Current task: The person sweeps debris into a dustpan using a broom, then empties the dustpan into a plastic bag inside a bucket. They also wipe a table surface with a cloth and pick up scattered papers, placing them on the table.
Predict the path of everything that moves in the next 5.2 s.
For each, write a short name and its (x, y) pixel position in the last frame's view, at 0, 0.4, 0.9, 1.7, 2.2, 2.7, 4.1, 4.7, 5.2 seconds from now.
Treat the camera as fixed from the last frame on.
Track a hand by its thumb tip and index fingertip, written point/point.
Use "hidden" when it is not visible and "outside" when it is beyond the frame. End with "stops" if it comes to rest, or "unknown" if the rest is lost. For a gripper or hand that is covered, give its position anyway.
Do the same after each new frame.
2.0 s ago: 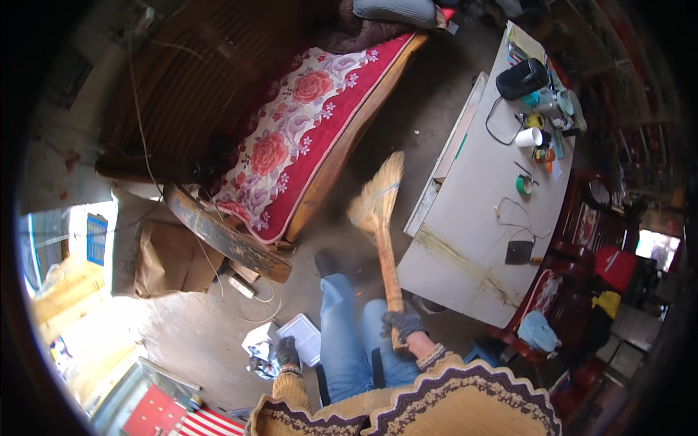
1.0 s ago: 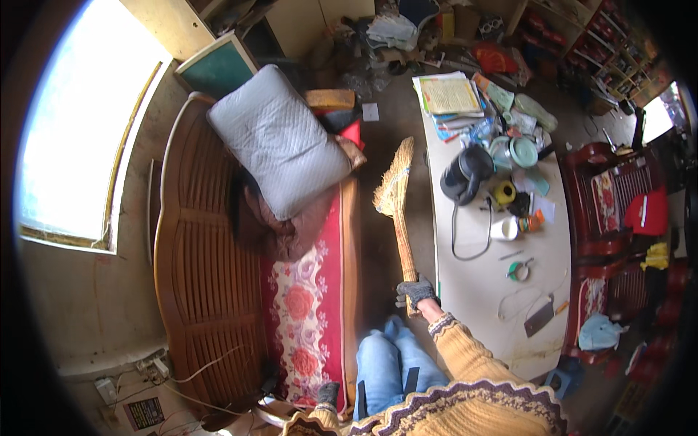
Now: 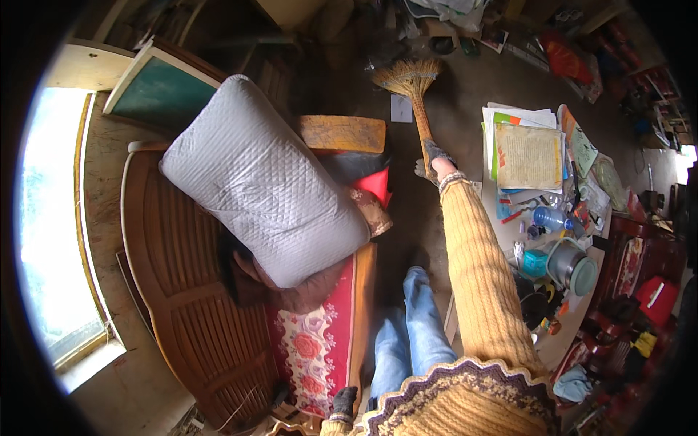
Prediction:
straw broom: (417, 100) (442, 222) (439, 84) (440, 110) (440, 161) (424, 285) (407, 397) (413, 358) (416, 417)
left hand: (353, 386)/(355, 387) (363, 367)/(367, 366) (364, 374)/(367, 375) (367, 375)/(371, 374) (369, 376)/(373, 376) (353, 404)/(355, 403) outside outside (386, 430)/(386, 427)
right hand: (427, 142)/(420, 153) (453, 305)/(453, 308) (433, 135)/(424, 133) (442, 187)/(443, 194) (437, 222)/(437, 229) (419, 353)/(418, 355) outside (404, 403)/(403, 401) outside

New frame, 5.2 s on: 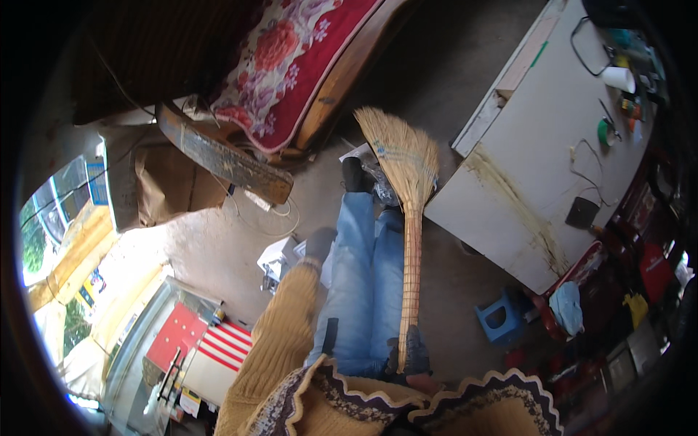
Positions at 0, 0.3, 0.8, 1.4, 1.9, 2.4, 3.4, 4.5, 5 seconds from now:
straw broom: (413, 209) (418, 181) (426, 181) (403, 204) (402, 178) stops
folded white printed sheet: (354, 154) (354, 154) (352, 154) (326, 176) (390, 299) (505, 389) (469, 348) (398, 335) (419, 324)
left hand: (336, 234)/(334, 233) (344, 193)/(340, 194) (345, 168)/(341, 165) (326, 196)/(327, 196) (367, 242)/(370, 229) (393, 280)/(388, 242) (383, 246)/(384, 251) (350, 234)/(350, 232) (354, 248)/(355, 242)
right hand: (393, 317)/(391, 321) (390, 312)/(391, 317) (381, 302)/(385, 307) (363, 317)/(370, 320) (411, 281)/(406, 265) (404, 257)/(418, 249) (452, 259)/(448, 257) (451, 264)/(449, 248) (385, 276)/(413, 245)

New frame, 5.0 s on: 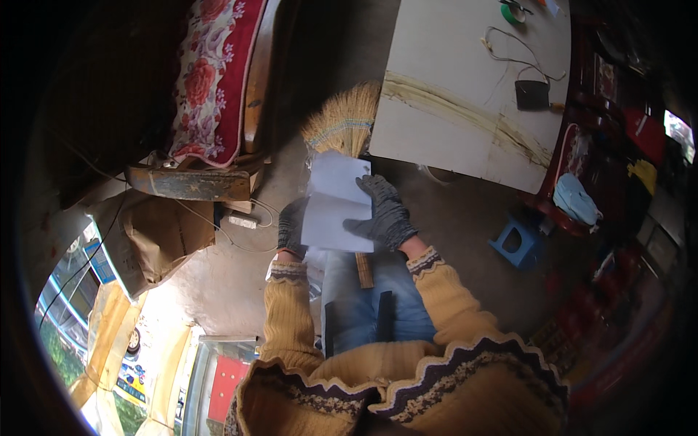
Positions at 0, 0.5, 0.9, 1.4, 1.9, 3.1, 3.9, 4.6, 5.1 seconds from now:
straw broom: (342, 136) (342, 136) (349, 171) (348, 171) (356, 162) (437, 289) (471, 254) (469, 219) (479, 203)
folded white printed sheet: (338, 203) (382, 210) (431, 192) hidden hidden (461, 212) hidden hidden hidden
left hand: (317, 207)/(317, 203) (344, 211)/(348, 207) (357, 221)/(341, 211) (361, 238)/(352, 234) (339, 237)/(343, 235) (447, 305)/(449, 302) (478, 254)/(484, 248) (474, 183)/(475, 175) (497, 204)/(491, 203)
right hand: (354, 220)/(365, 180) (386, 219)/(397, 199) (438, 206)/(438, 211) (420, 191)/(422, 192) (372, 227)/(378, 213) (475, 307)/(479, 304) (539, 243)/(531, 235) (570, 150)/(566, 148) outside

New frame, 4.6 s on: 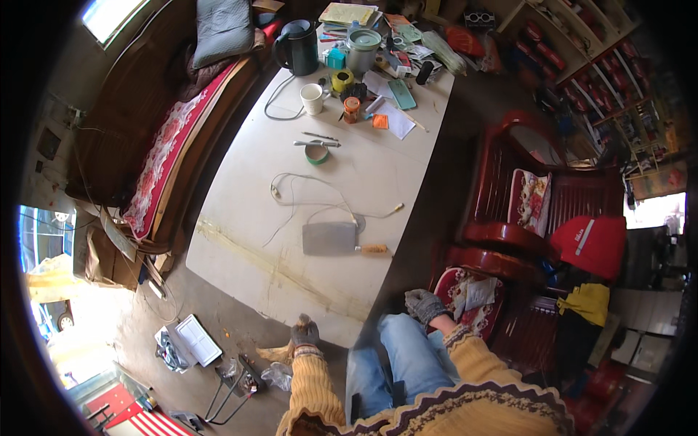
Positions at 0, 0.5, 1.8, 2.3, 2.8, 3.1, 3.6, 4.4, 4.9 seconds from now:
creased white paper slip: (377, 84) (377, 84) (369, 182) (331, 250) (311, 267) (307, 252) (396, 134) (354, 105) hidden
left hand: (294, 323)/(299, 317) (299, 346)/(304, 345) (376, 212)/(365, 203) (332, 269)/(335, 266) (322, 286)/(321, 284) (320, 279)/(323, 274) (374, 241)/(373, 235) (385, 314)/(382, 311) (349, 408)/(345, 403)
right hand: (406, 300)/(403, 298) (387, 119)/(390, 119) (395, 203)/(389, 201) (362, 239)/(357, 239) (353, 269)/(345, 257) (355, 237)/(343, 227) (410, 141)/(410, 143) (332, 282)/(332, 286) (302, 350)/(305, 347)

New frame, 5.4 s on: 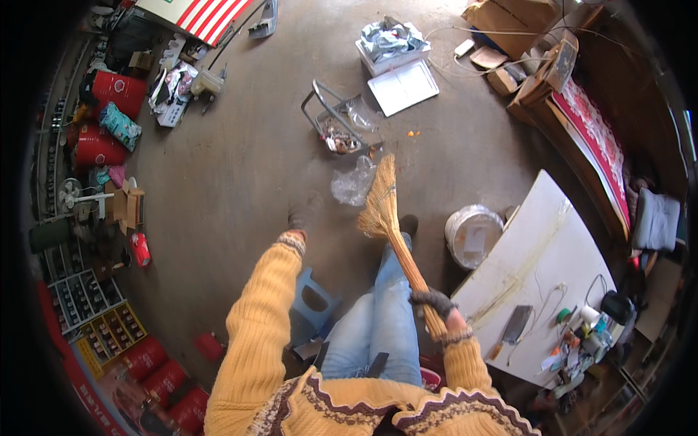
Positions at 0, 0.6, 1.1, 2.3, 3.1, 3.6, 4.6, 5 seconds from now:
straw broom: (393, 231) (474, 158) (384, 193) (313, 169) (303, 201) (338, 152) (390, 197) (298, 217)
long-handled gray dustpan: (342, 125) (346, 128) (315, 127) (279, 166) (280, 180) (280, 185) (282, 181) (273, 184)
crumpled clear plastic bag: (353, 181) (353, 181) (353, 181) (283, 172) (288, 178) (289, 178) (286, 178) (270, 179)
left hand: (318, 198)/(315, 197) (331, 104)/(315, 108) (264, 126)/(261, 130) (250, 173)/(245, 177) (251, 183)/(248, 192) (247, 182)/(246, 195) (245, 189)/(240, 196) (242, 185)/(240, 193)
right hand: (416, 296)/(414, 295) (464, 208)/(470, 197) (375, 267)/(397, 249) (274, 243)/(289, 245) (284, 268)/(297, 266) (327, 204)/(340, 194) (359, 247)/(361, 251) (289, 293)/(296, 295)

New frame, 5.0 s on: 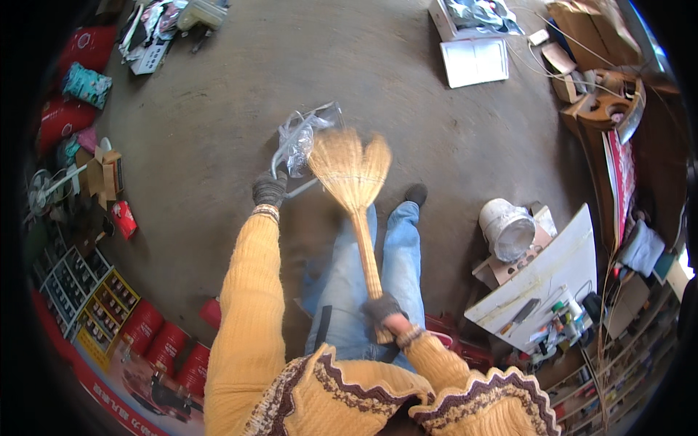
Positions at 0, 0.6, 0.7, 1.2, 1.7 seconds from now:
straw broom: (358, 213) (426, 188) (385, 206) (389, 215) (403, 154)
long-handled gray dustpan: (303, 150) (288, 158) (289, 160) (282, 166) (270, 172)
crumpled clear plastic bag: (297, 142) (288, 148) (290, 152) (277, 151) (276, 164)
small clear plastic wrapper: (370, 141) (370, 141) (357, 117) hidden hidden
left hand: (281, 171)/(276, 178) (269, 186)/(266, 197) (269, 188)/(265, 194) (265, 182)/(263, 192) (284, 184)/(268, 184)
right hand: (365, 308)/(370, 308) (419, 275)/(423, 275) (384, 291)/(387, 290) (431, 314)/(435, 309) (433, 232)/(435, 234)

